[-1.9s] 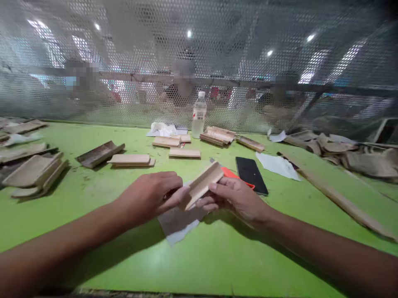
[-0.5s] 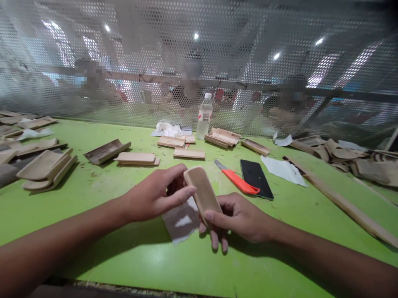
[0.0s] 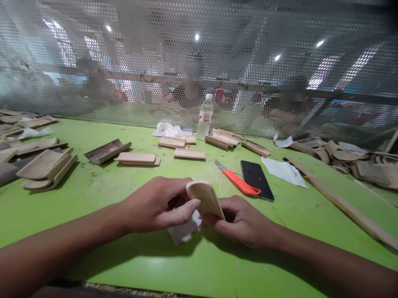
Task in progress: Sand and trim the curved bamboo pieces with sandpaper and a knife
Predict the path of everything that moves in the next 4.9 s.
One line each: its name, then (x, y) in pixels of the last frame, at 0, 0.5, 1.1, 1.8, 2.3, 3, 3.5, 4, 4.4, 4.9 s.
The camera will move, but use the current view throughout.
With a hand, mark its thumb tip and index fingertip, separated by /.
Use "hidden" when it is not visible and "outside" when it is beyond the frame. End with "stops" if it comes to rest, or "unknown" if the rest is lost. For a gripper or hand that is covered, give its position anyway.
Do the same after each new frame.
curved light bamboo piece: (205, 199) (208, 206) (209, 206) (208, 209) (208, 201) (202, 220) (205, 215) (207, 219) (209, 209) (207, 216)
pale gray sandpaper sheet: (185, 223) (185, 223) (185, 223) (189, 208) stops
left hand: (197, 203)/(191, 208) (202, 210)/(184, 214) (187, 218)/(197, 197) (188, 231)/(195, 189) (188, 227)/(196, 188) unknown
right hand: (205, 224)/(207, 230) (223, 230)/(201, 189) (203, 233)/(200, 187) (204, 232)/(200, 193) (202, 224)/(203, 195) (203, 240)/(197, 210) (204, 237)/(200, 210) (208, 236)/(203, 213) (208, 230)/(206, 219) (208, 237)/(203, 224)

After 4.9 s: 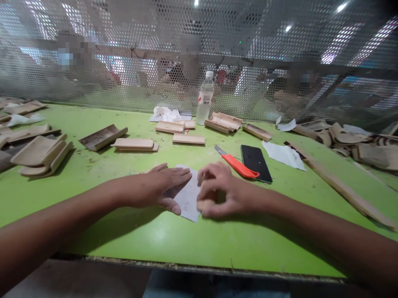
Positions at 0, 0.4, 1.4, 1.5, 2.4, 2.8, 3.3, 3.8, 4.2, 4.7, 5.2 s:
curved light bamboo piece: (206, 199) (207, 195) (220, 172) (219, 174) (207, 188) (202, 199) (222, 169) (212, 188) (215, 189) (216, 197) (209, 194)
pale gray sandpaper sheet: (188, 194) (189, 194) (196, 191) (195, 189) (189, 187) (188, 186) (189, 196) (187, 176) (187, 176) (187, 176) (190, 191)
left hand: (186, 216)/(195, 177) (185, 217)/(194, 178) (189, 190)/(199, 179) (190, 199)/(200, 182) (185, 198)/(193, 180) (186, 199)/(194, 183) (199, 190)/(192, 181) (198, 200)/(182, 209) (197, 198)/(182, 207) (199, 197)/(180, 206) (187, 199)/(196, 173)
right hand: (206, 217)/(202, 206) (206, 217)/(203, 207) (213, 179)/(218, 163) (211, 184)/(215, 169) (202, 208)/(199, 197) (201, 211)/(198, 200) (242, 145)/(208, 165) (227, 155)/(194, 182) (232, 159)/(187, 189) (237, 170)/(196, 202) (206, 213)/(203, 180)

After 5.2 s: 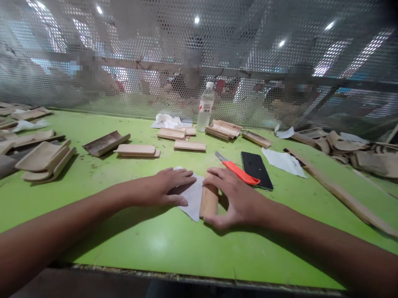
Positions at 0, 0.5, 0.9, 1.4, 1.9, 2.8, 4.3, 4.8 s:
curved light bamboo piece: (210, 200) (203, 201) (205, 184) (212, 178) (218, 187) (203, 185) (212, 181) (213, 191)
pale gray sandpaper sheet: (191, 197) (188, 196) (189, 197) (191, 197) (190, 200) (191, 198) (185, 206) (185, 206)
left hand: (189, 206)/(196, 179) (187, 205)/(197, 180) (184, 198)/(196, 179) (183, 199)/(196, 181) (185, 200)/(197, 184) (185, 200)/(196, 181) (193, 187)/(183, 184) (204, 195)/(194, 195)
right hand: (208, 220)/(204, 186) (201, 219)/(199, 187) (198, 206)/(201, 182) (203, 198)/(206, 178) (235, 176)/(200, 187) (198, 203)/(200, 174) (224, 167)/(196, 181) (225, 178)/(195, 190)

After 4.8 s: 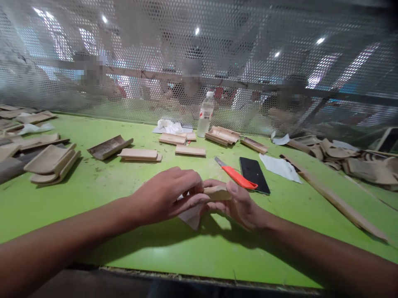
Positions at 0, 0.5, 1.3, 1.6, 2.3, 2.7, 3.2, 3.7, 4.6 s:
curved light bamboo piece: (215, 194) (204, 188) (205, 194) (216, 184) (213, 198) (214, 221) (202, 194) (198, 188) (204, 192)
pale gray sandpaper sheet: (191, 210) (189, 204) (190, 205) (189, 205) (188, 199) (191, 202) stops
left hand: (206, 197)/(196, 197) (190, 213)/(192, 176) (192, 212)/(195, 178) (191, 212)/(195, 180) (187, 209)/(195, 179) (191, 211)/(194, 179) (190, 218)/(193, 178) (189, 217)/(190, 175) (189, 218)/(191, 175)
right hand: (226, 182)/(197, 193) (201, 201)/(202, 180) (201, 207)/(200, 189) (229, 174)/(201, 178) (229, 171)/(193, 201) (233, 182)/(195, 234) (198, 204)/(196, 184) (191, 201)/(192, 182) (198, 211)/(204, 198)

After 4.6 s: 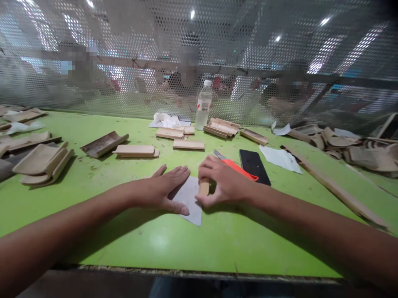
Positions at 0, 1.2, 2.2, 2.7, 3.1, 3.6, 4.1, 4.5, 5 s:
curved light bamboo piece: (204, 188) (229, 161) (230, 162) (221, 170) (217, 180) (211, 188) (210, 187) (206, 197) (203, 199)
pale gray sandpaper sheet: (189, 200) (186, 160) (184, 152) (190, 186) (192, 191) (191, 197) (186, 196) stops
left hand: (189, 214)/(191, 171) (177, 162)/(174, 157) (175, 154)/(174, 160) (191, 178)/(172, 187) (189, 189)/(193, 186) (190, 186)/(195, 188) (201, 187)/(203, 186) (210, 199)/(200, 202) (216, 203)/(200, 198)
right hand: (198, 208)/(203, 194) (227, 165)/(223, 156) (253, 143)/(217, 163) (240, 147)/(209, 175) (240, 171)/(207, 179) (206, 210)/(205, 164) (206, 230)/(219, 154) (205, 236)/(217, 160) (200, 240)/(218, 156)

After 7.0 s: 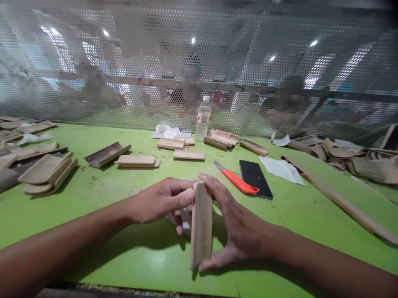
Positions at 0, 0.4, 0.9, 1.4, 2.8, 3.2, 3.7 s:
curved light bamboo piece: (201, 225) (196, 215) (204, 225) (208, 220) (216, 227) (212, 188) (209, 207)
pale gray sandpaper sheet: (185, 217) (185, 217) (185, 217) (185, 217) (185, 217) (190, 208) (192, 204)
left hand: (201, 199)/(208, 210) (208, 209)/(211, 214) (219, 209)/(206, 233) (232, 248)/(214, 260) (200, 186)/(209, 184) (188, 219)/(195, 190) (189, 222)/(192, 185)
right hand: (204, 277)/(206, 179) (205, 274)/(208, 174) (206, 289)/(207, 177) (198, 282)/(203, 171) outside/(187, 189) (211, 214)/(203, 174) (203, 228)/(201, 198)

